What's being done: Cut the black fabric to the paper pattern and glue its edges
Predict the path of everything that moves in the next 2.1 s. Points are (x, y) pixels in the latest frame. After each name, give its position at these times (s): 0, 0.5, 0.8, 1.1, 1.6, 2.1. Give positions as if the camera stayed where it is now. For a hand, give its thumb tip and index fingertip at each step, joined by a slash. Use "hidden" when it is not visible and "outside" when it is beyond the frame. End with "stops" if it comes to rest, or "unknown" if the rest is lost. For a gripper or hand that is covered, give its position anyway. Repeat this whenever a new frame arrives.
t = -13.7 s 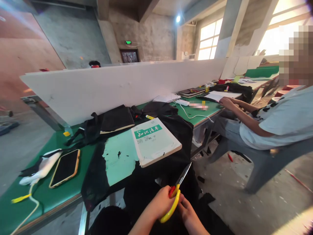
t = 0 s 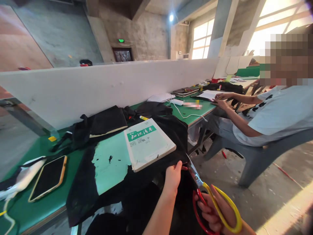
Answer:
scissors with red and yellow handles: (202, 189) (202, 186) (202, 186) (200, 183) (201, 183) (197, 176)
right hand: (203, 197)/(195, 194) (205, 183)/(201, 198) (206, 181)/(201, 198) (202, 179)/(199, 196) (203, 179)/(200, 196) (200, 173)/(196, 187)

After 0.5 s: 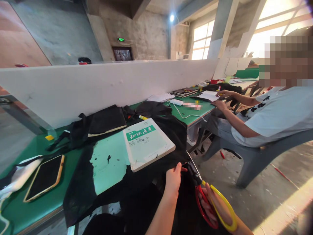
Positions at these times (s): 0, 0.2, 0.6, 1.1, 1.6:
scissors with red and yellow handles: (201, 187) (201, 186) (199, 183) (199, 183) (196, 176)
right hand: (204, 183)/(200, 198) (205, 182)/(200, 198) (201, 179)/(198, 196) (202, 179)/(198, 197) (199, 173)/(195, 188)

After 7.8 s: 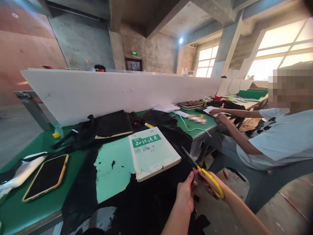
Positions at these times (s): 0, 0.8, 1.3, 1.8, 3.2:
scissors with red and yellow handles: (201, 171) (188, 151) (153, 142) stops
large black fabric piece: (144, 191) (142, 193) (142, 193) (136, 197) (140, 192)
left hand: (194, 172)/(194, 172) (169, 208)/(169, 203) outside (69, 220)/(74, 217) (58, 221)/(64, 217)
right hand: (198, 170)/(200, 180) (189, 157)/(191, 150) (154, 143)/(156, 137) (140, 214)/(138, 207) (96, 214)/(87, 199)

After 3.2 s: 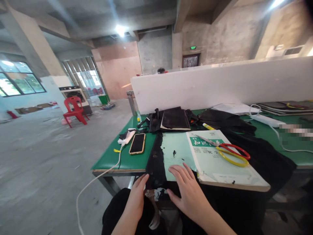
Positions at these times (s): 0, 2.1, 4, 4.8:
large black fabric piece: (196, 191) (189, 191) hidden (164, 179)
light green paper cover sheet: (176, 155) (180, 153) (180, 164) (180, 164)
left hand: (148, 175)/(149, 174) (166, 165)/(163, 164) unknown
right hand: (173, 187)/(168, 172) (218, 196)/(185, 194) (190, 147)/(189, 146) (158, 134)/(156, 131)

